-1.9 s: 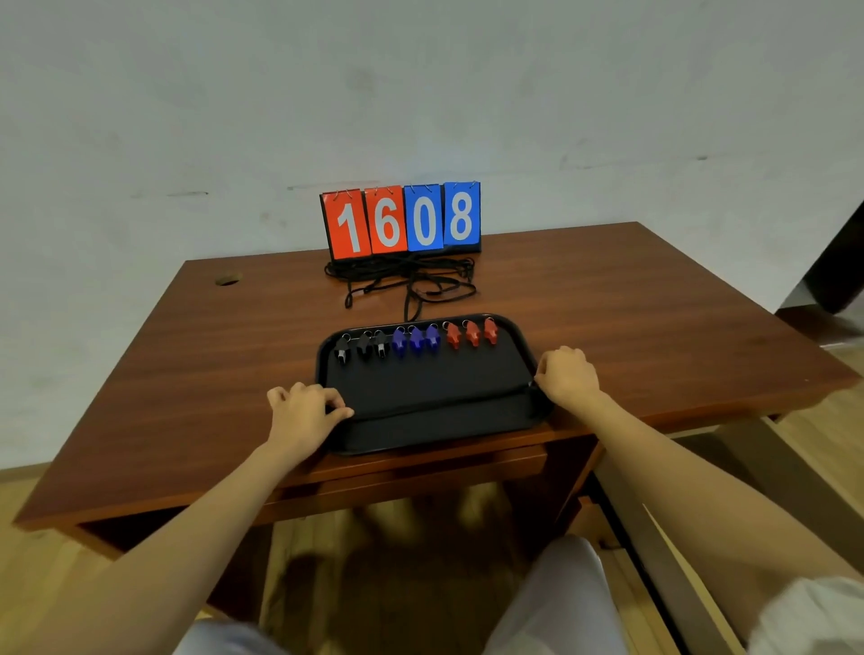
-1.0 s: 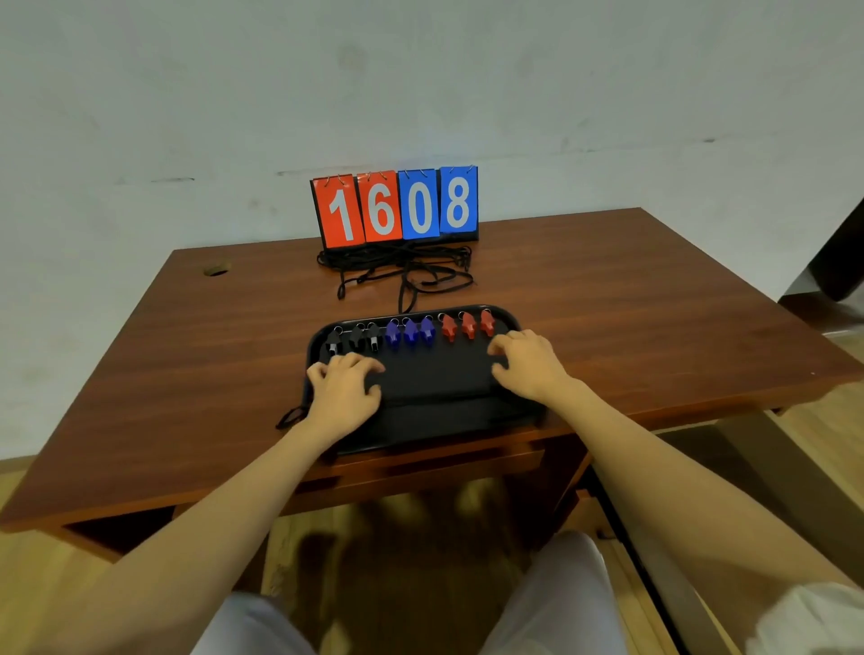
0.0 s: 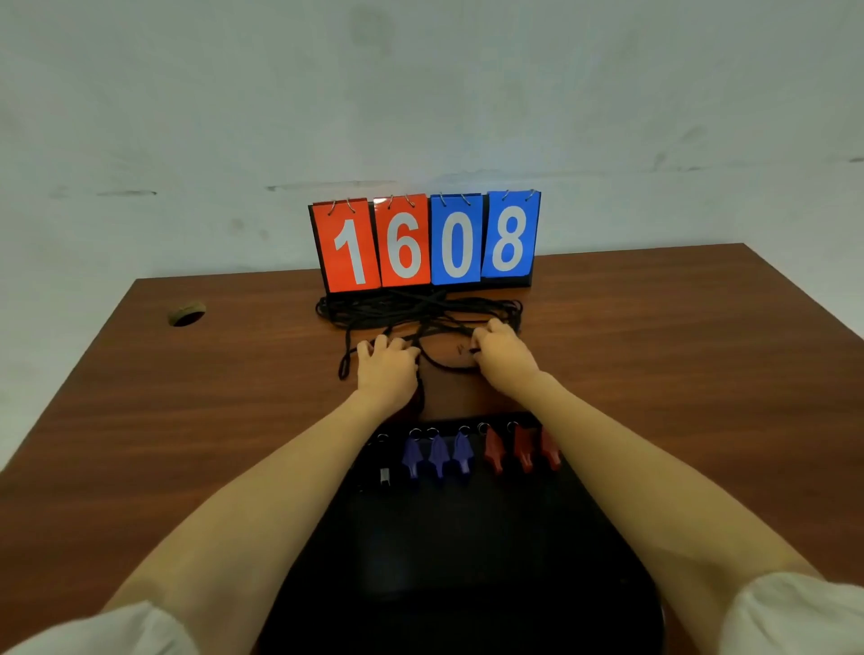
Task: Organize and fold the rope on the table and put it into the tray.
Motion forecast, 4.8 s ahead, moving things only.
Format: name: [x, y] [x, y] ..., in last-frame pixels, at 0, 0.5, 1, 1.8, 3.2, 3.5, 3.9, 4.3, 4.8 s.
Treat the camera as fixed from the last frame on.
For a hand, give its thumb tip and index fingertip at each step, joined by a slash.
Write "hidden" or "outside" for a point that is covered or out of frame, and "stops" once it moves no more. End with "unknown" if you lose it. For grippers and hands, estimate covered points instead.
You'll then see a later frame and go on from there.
black lanyard rope: [439, 362] [460, 280] [401, 55] [429, 494] [455, 587] [459, 584] hidden hidden hidden
black lanyard rope: [419, 398] [419, 398] [419, 398] [419, 398] [419, 398] [419, 398] [419, 398] [451, 379] [443, 367]
left hand: [410, 362]/[413, 347] [487, 265]/[491, 272] [253, 104]/[274, 123] [295, 519]/[303, 528] [356, 607]/[357, 557] [431, 564]/[428, 512] [437, 396]/[433, 375] [449, 372]/[444, 353] [442, 340]/[437, 360]
right hand: [483, 349]/[479, 342] [491, 224]/[492, 216] outside [635, 462]/[629, 468] [612, 580]/[586, 540] [544, 535]/[528, 492] [492, 381]/[485, 348] [464, 368]/[464, 357] [477, 312]/[476, 318]

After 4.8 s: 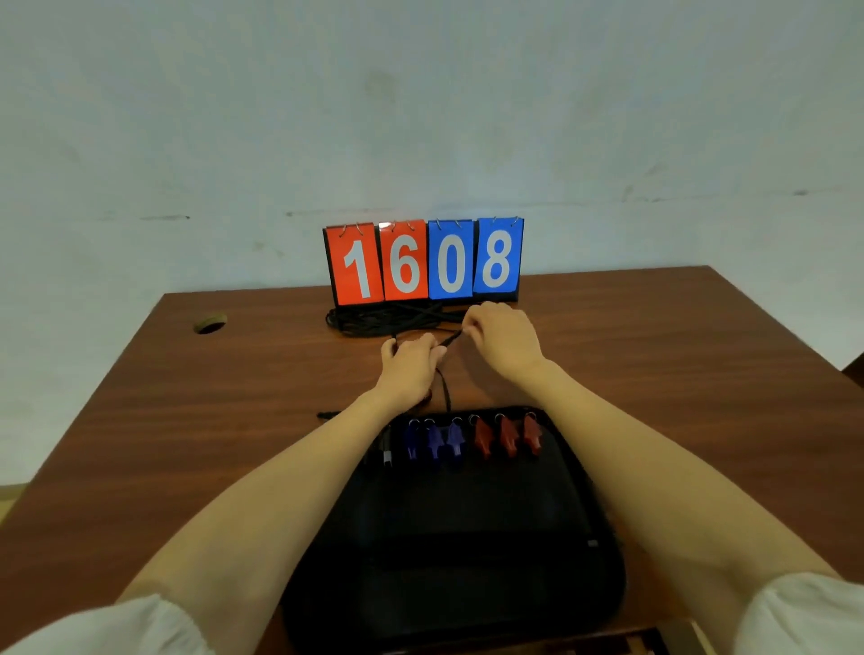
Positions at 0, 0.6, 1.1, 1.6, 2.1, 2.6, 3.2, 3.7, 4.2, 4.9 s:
black lanyard rope: [439, 365] [366, 203] [371, 316] [422, 495] [453, 545] [453, 544] [453, 544] hidden hidden hidden
black lanyard rope: hidden hidden hidden hidden hidden [441, 332] [441, 332] [441, 332] [464, 333] [461, 261]
left hand: [438, 342]/[434, 359] [328, 210]/[342, 221] [288, 340]/[299, 336] [332, 510]/[330, 522] [334, 540]/[341, 544] [363, 558]/[350, 525] [420, 526]/[417, 482] [446, 362]/[443, 349] [452, 333]/[453, 314] [475, 251]/[475, 256]
right hand: [467, 318]/[467, 324] [584, 108]/[572, 120] [635, 234]/[624, 242] [626, 460]/[615, 466] [624, 526]/[610, 523] [596, 543]/[579, 512] [542, 496]/[534, 455] [508, 349]/[508, 343] [486, 325]/[493, 324] [484, 237]/[477, 237]

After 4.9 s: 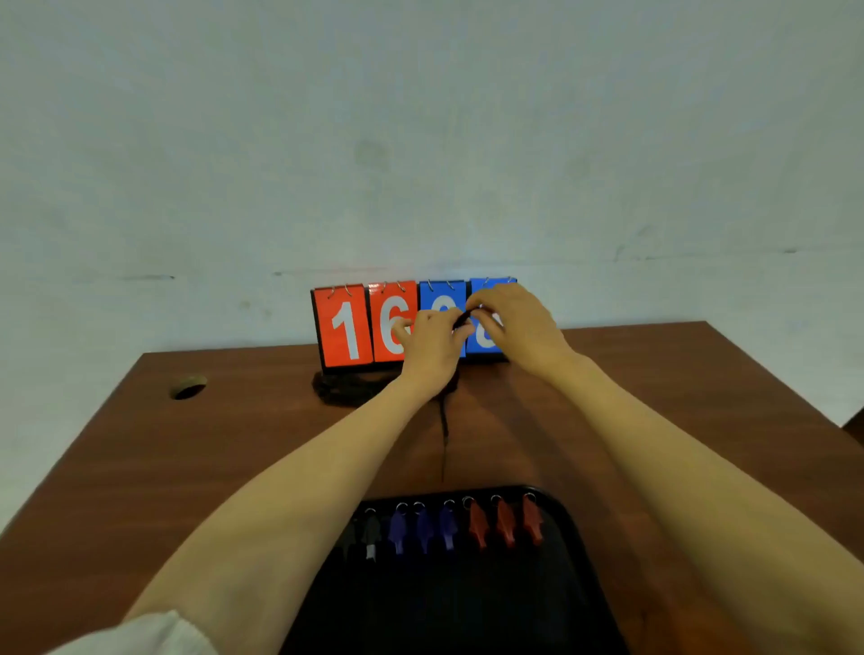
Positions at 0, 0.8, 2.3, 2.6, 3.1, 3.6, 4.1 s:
black lanyard rope: [452, 331] [405, 235] [353, 344] [361, 346] [377, 310] [386, 353] [415, 545]
tangled bunch of black ropes: [365, 388] [328, 384] [412, 350] [448, 341] [450, 425] stops
left hand: [467, 320]/[468, 323] [344, 258]/[347, 271] [328, 344]/[331, 343] [284, 352]/[299, 346] [287, 330]/[295, 322] [270, 373]/[288, 365] [264, 564]/[266, 574]
right hand: [476, 307]/[469, 306] [610, 165]/[591, 171] [407, 342]/[407, 357] [456, 338]/[452, 345] [481, 312]/[481, 293] [548, 319]/[537, 322] [607, 507]/[605, 527]

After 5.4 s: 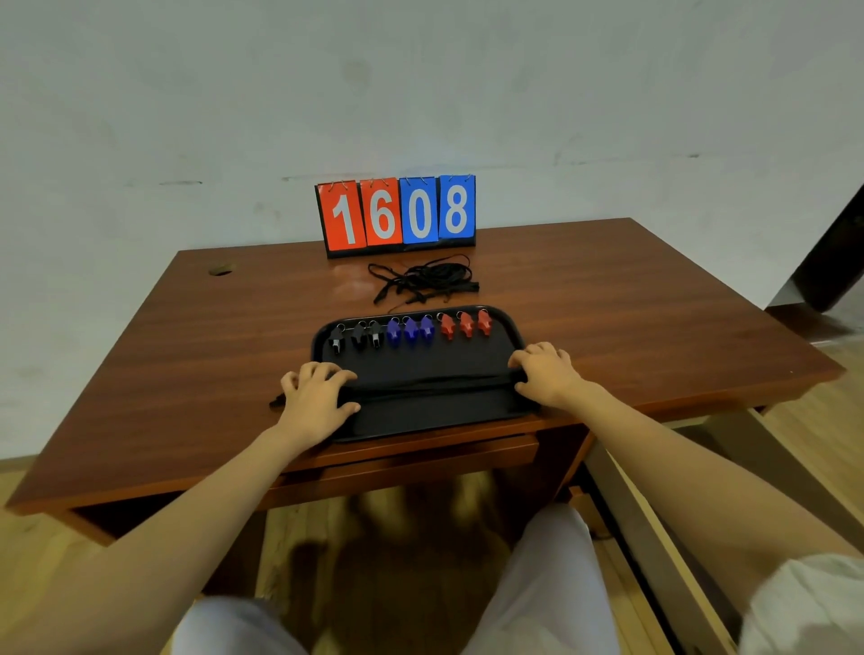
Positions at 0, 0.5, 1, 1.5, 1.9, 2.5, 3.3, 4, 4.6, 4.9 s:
black lanyard rope: hidden hidden hidden [417, 274] [428, 218] [399, 67] [388, 253] [424, 375] [426, 382] [423, 383]
left hand: [358, 399]/[355, 372] [412, 322]/[411, 310] [406, 284]/[409, 278] [408, 289]/[403, 280] [433, 226]/[417, 208] [355, 84]/[357, 94] [295, 259]/[299, 266] [326, 365]/[329, 366] [338, 393]/[335, 362] [347, 397]/[348, 375]
right hand: [518, 381]/[511, 362] [466, 310]/[464, 298] [439, 273]/[438, 270] [424, 262]/[425, 266] [434, 186]/[432, 190] [504, 37]/[499, 35] [506, 233]/[500, 250] [536, 348]/[546, 352] [528, 366]/[524, 354] [520, 378]/[503, 364]

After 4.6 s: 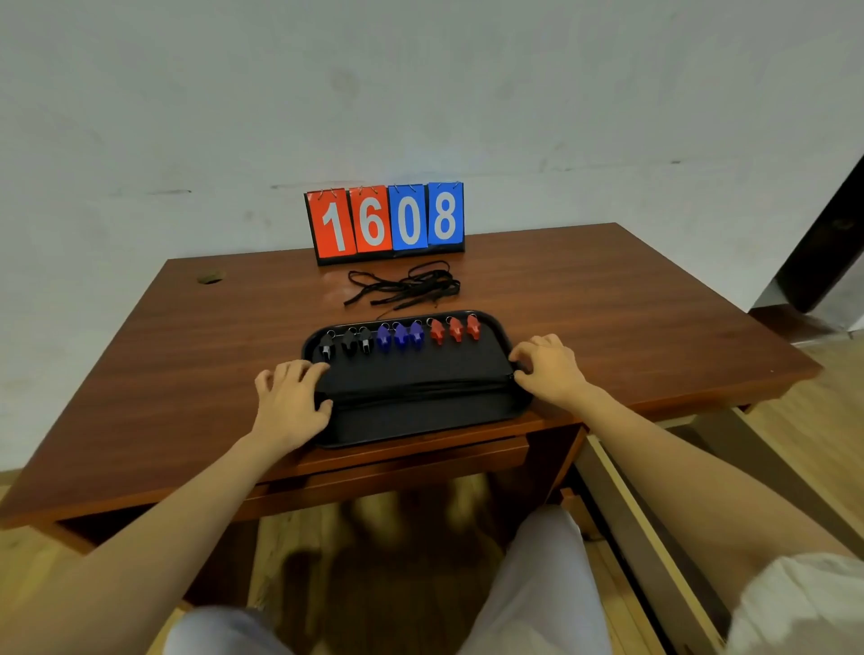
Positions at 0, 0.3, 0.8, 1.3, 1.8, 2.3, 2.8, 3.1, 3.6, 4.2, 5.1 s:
black lanyard rope: hidden hidden hidden hidden [404, 280] [408, 265] [400, 189] [373, 164] [404, 135] [364, 101] [398, 341]
left hand: [329, 399]/[325, 368] [337, 403]/[338, 381] [349, 405]/[345, 375] [395, 299]/[392, 284] [397, 288]/[393, 278] [395, 288]/[387, 282] [404, 161]/[408, 172] [367, 185]/[354, 156] [392, 125]/[391, 126] [358, 104]/[361, 118] [302, 348]/[297, 354]
right hand: [516, 369]/[512, 358] [508, 381]/[492, 368] [501, 384]/[487, 367] [447, 280]/[440, 269] [412, 278]/[407, 270] [423, 243]/[424, 246] [418, 128]/[414, 134] [444, 61]/[439, 66] [452, 30]/[449, 28] [473, 25]/[471, 31] [524, 317]/[521, 323]

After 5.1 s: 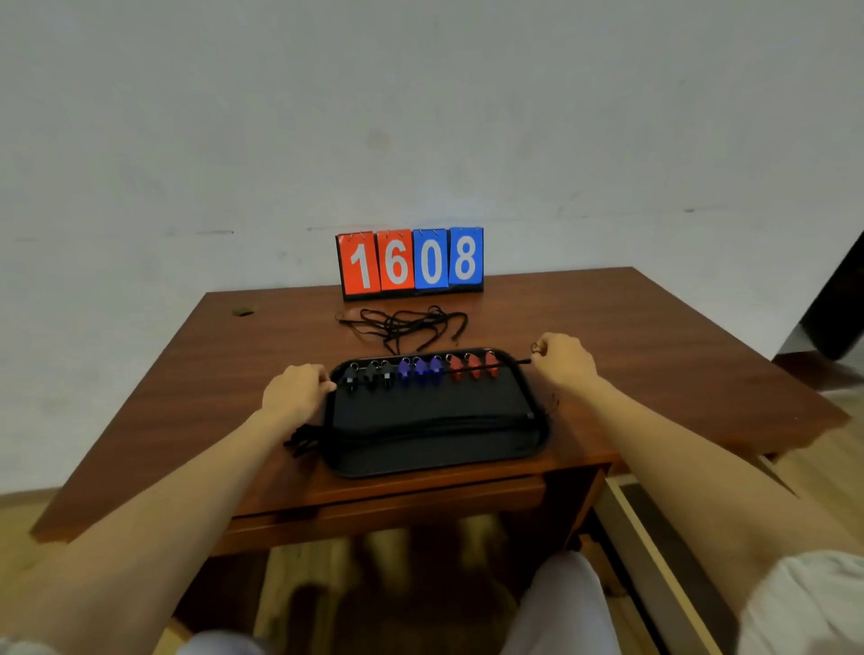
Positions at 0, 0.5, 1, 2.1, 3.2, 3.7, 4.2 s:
black lanyard rope: [419, 374] [433, 423] [431, 423] hidden hidden hidden hidden
black lanyard rope: [405, 321] [405, 321] [405, 321] [405, 321] [412, 289] [387, 185] [386, 159]
left hand: [328, 378]/[322, 383] [336, 413]/[329, 418] [336, 421]/[331, 413] [395, 345]/[393, 339] [416, 288]/[411, 275] [389, 190]/[393, 194] [345, 168]/[351, 172]
right hand: [540, 354]/[537, 360] [539, 405]/[544, 410] [538, 413]/[545, 401] [452, 332]/[446, 327] [419, 264]/[413, 259] [449, 122]/[443, 124] [485, 118]/[476, 115]

